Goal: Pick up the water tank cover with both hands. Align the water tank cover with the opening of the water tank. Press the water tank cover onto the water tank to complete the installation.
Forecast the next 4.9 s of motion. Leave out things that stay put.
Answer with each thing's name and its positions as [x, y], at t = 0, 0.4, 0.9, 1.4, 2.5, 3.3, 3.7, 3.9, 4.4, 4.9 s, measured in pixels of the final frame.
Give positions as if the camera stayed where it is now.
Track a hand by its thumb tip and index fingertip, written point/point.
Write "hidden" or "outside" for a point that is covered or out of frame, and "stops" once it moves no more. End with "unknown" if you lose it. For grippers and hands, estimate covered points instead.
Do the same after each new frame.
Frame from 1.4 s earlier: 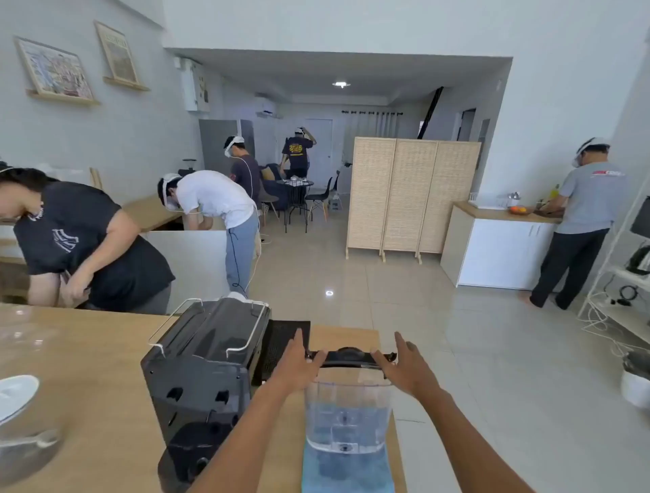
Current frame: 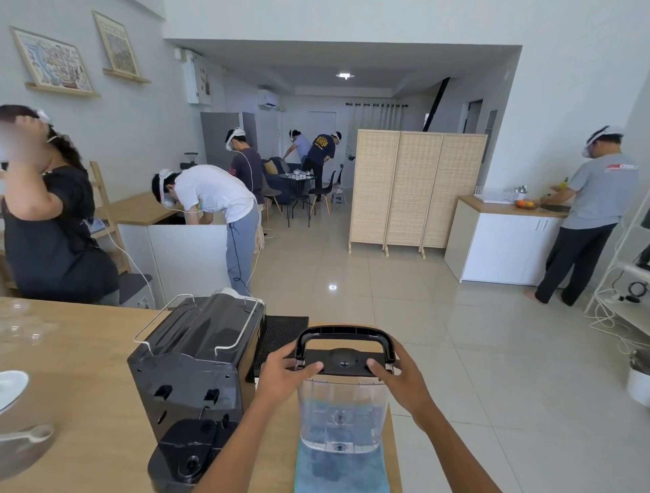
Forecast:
black water tank cover with handle: [345, 361] [345, 362] [345, 360] [345, 363] [344, 362] [344, 370] [337, 381] [324, 385] [229, 391] [162, 381]
clear plastic water tank: [343, 412] [343, 412] [343, 412] [343, 412] [343, 412] [343, 421] [336, 438] [323, 450] [223, 464] [149, 447]
left hand: [325, 363]/[310, 342] [313, 354]/[312, 345] [315, 355]/[309, 342] [313, 360]/[308, 346] [323, 374]/[311, 340] [327, 397]/[312, 348] [314, 418]/[299, 355] [293, 430]/[280, 356] [186, 438]/[179, 359] [116, 414]/[112, 348]
right hand: [369, 360]/[382, 336] [372, 363]/[383, 336] [378, 334]/[385, 327] [376, 326]/[388, 324] [376, 372]/[386, 344] [363, 401]/[382, 352] [361, 418]/[378, 358] [351, 428]/[372, 358] [253, 439]/[291, 361] [176, 423]/[225, 355]

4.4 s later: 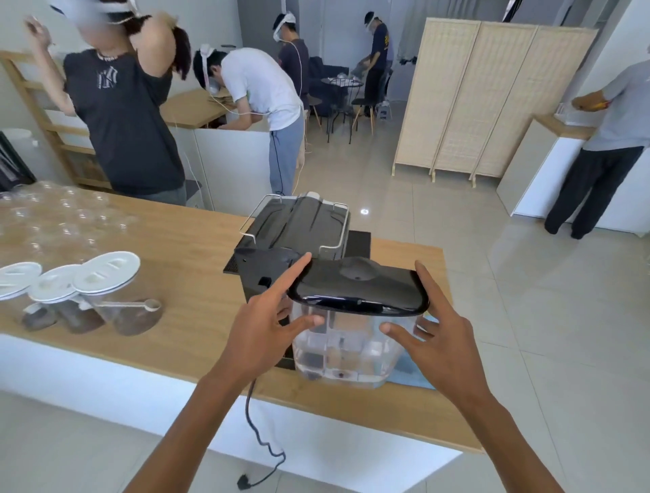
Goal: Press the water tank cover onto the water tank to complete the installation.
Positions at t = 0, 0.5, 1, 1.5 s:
black water tank cover with handle: [359, 286] [286, 270] [284, 265] [283, 272]
clear plastic water tank: [349, 346] [274, 324] [273, 314] [274, 319]
left hand: [324, 320]/[306, 251] [249, 294]/[235, 236] [251, 286]/[237, 238] [252, 294]/[238, 248]
right hand: [384, 329]/[418, 265] [302, 307]/[346, 253] [300, 296]/[338, 252] [300, 302]/[339, 262]

